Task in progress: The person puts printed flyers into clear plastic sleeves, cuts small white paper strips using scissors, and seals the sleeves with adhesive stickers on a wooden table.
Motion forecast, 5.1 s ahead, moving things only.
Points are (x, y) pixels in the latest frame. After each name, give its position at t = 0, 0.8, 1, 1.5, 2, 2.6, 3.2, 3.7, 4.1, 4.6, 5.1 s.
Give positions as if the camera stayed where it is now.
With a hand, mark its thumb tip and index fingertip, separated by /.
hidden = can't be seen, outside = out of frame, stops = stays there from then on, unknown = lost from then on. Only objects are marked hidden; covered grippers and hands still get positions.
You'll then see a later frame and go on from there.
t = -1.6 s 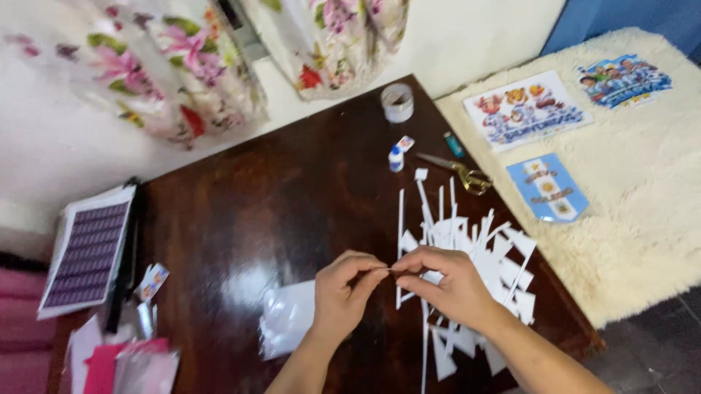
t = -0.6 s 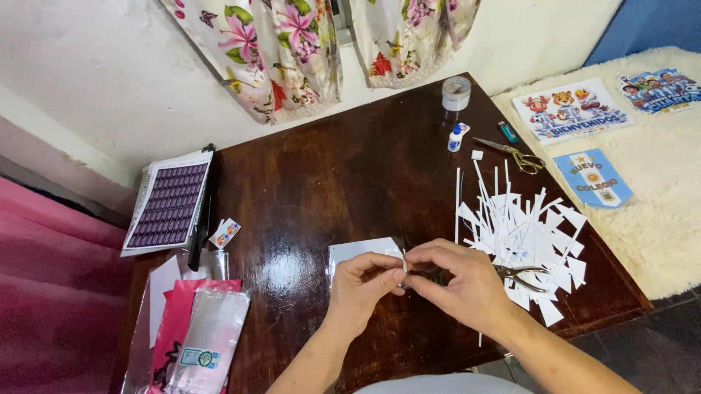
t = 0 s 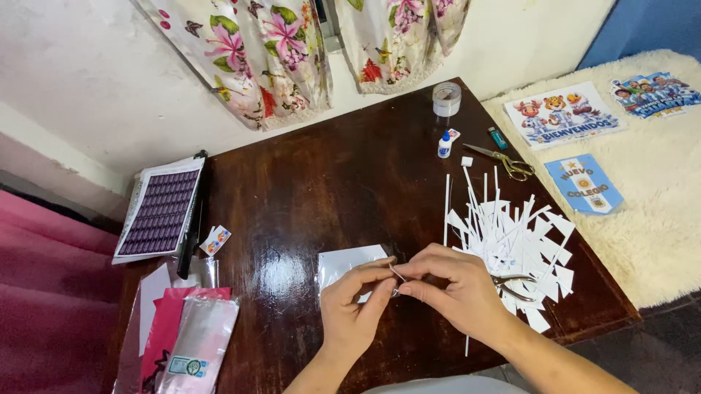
gold-handled scissors: (505, 161) (505, 161) (505, 161) (505, 161) (505, 161) (505, 161) (505, 161) (505, 161) (499, 148) (511, 169) (537, 279)
small white sticker: (395, 274) (393, 283) (395, 280) (396, 285) (395, 284) (404, 295) (369, 305) (393, 276) (413, 251) (439, 220) (504, 236)
small white sticker: hidden (402, 276) (408, 267) (404, 275) (402, 279) (405, 278) (465, 188) (464, 158) stops
left hand: (390, 281)/(391, 271) (391, 288)/(390, 280) (392, 288)/(389, 281) (405, 292)/(392, 280) (393, 290)/(392, 280) (407, 299)/(392, 299) (361, 305)/(364, 300) unknown
right hand: (404, 288)/(400, 271) (411, 289)/(406, 273) (419, 274)/(418, 255) (414, 286)/(413, 284) (410, 297)/(411, 292) (415, 294)/(410, 285) (467, 192)/(475, 182) (476, 162)/(483, 159) (511, 167)/(510, 161) (527, 195)/(519, 193) (541, 334)/(550, 332)

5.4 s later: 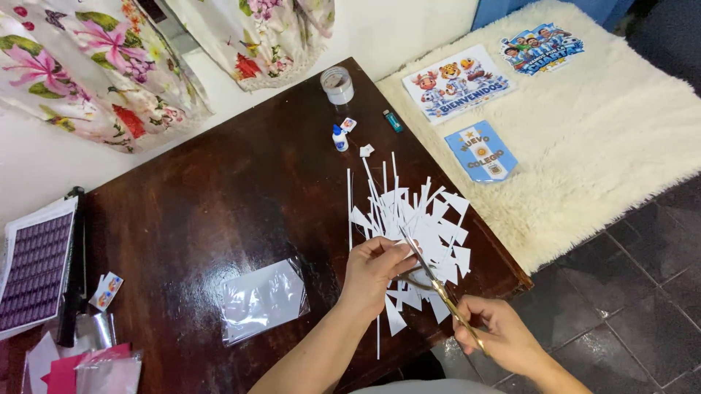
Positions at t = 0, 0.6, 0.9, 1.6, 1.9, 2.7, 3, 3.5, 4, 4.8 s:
gold-handled scissors: (439, 288) (446, 291) (456, 273) (413, 157) (415, 165) stops
small white sticker: (405, 248) (414, 250) (404, 245) (294, 288) (319, 254) (244, 323) (219, 338) (220, 356) (217, 362) (221, 362)
left hand: (403, 245)/(402, 252) (411, 248)/(409, 255) (401, 244)/(403, 248) (293, 287)/(297, 288) (320, 259)/(321, 261) (227, 330)/(238, 329) (197, 363)/(190, 345) (214, 382)/(206, 357) (213, 385)/(209, 361) (216, 385)/(212, 365)
right hand: (453, 331)/(463, 332) (459, 334)/(470, 337) (453, 302)/(462, 306) (421, 178)/(424, 175) (338, 260)/(334, 251) (253, 324)/(257, 331) (241, 330)/(248, 334) (229, 351)/(237, 349) (220, 375)/(225, 367) (222, 375)/(230, 370)

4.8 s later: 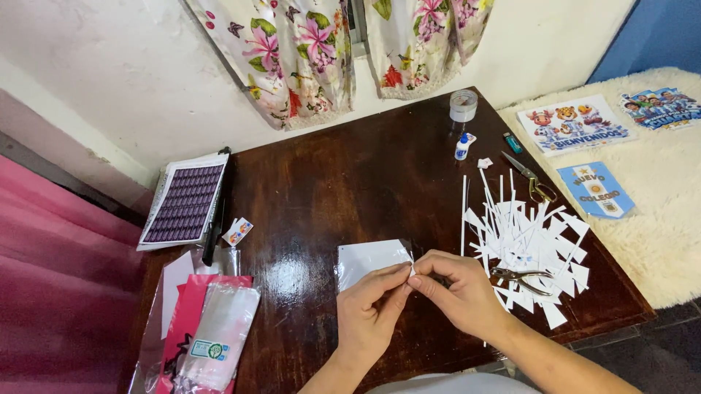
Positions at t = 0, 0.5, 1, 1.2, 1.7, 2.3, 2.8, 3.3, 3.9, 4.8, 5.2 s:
small white sticker: (412, 269) (409, 270) (408, 271) (405, 276) (413, 282) (421, 289) (423, 289) (427, 286) (432, 277) (501, 240) (494, 240)
left hand: (407, 286)/(408, 268) (406, 284)/(407, 269) (404, 285)/(407, 269) (400, 285)/(403, 272) (400, 280)/(403, 279) (410, 287)/(413, 287) (414, 288)/(416, 285) (418, 283)/(422, 284) (422, 278)/(424, 279) (487, 242)/(487, 245) (487, 238)/(486, 243)
right hand: (412, 280)/(412, 280) (411, 278)/(411, 277) (410, 276)/(411, 279) (412, 272)/(416, 271) (418, 276)/(419, 273) (422, 284)/(422, 283) (425, 282)/(425, 280) (430, 280)/(431, 278) (441, 276)/(433, 260) (516, 235)/(516, 225) (528, 241)/(530, 234)

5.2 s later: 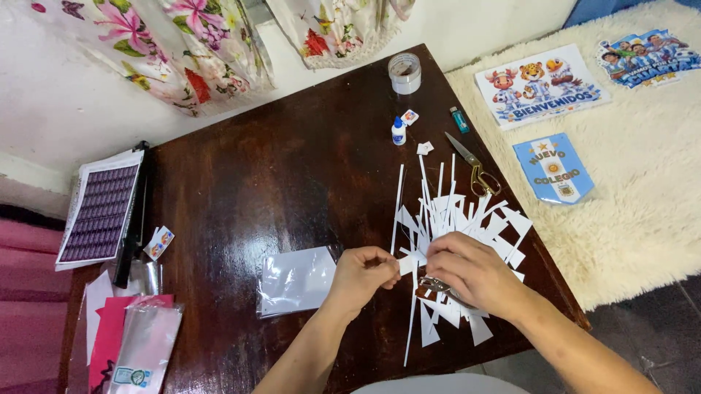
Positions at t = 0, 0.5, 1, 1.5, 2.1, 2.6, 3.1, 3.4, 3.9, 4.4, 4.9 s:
small white sticker: (406, 265) (404, 266) (386, 275) (316, 239) (296, 225) (296, 247) (304, 260) (304, 257) (300, 260) (296, 263) (292, 266)
left hand: (398, 263)/(398, 267) (395, 269)/(398, 269) (372, 273)/(374, 279) (279, 318)/(275, 310) (302, 316)/(290, 287) (306, 317)/(294, 284) (304, 316)/(294, 283) (305, 314)/(295, 281) (306, 313)/(296, 280) (307, 312)/(295, 280) (293, 331)/(260, 295)
right hand: (429, 279)/(432, 270) (429, 282)/(432, 273) (401, 284)/(402, 272) (332, 278)/(324, 241) (305, 271)/(302, 229) (301, 243)/(305, 242) (303, 257)/(308, 253) (302, 258)/(308, 254) (298, 262)/(306, 256) (293, 262)/(292, 258) (321, 302)/(315, 254)

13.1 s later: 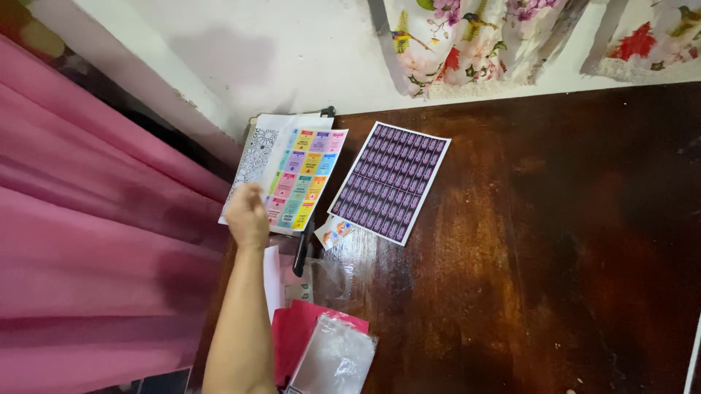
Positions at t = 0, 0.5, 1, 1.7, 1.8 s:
white sheet of pale pink stickers: hidden (291, 177) (279, 171) (279, 189) (279, 189)
large clear plastic sleeve: hidden hidden hidden outside (225, 387)
left hand: (255, 195)/(258, 189) (297, 212)/(298, 212) (306, 212)/(300, 211) outside/(254, 391) outside/(255, 379)

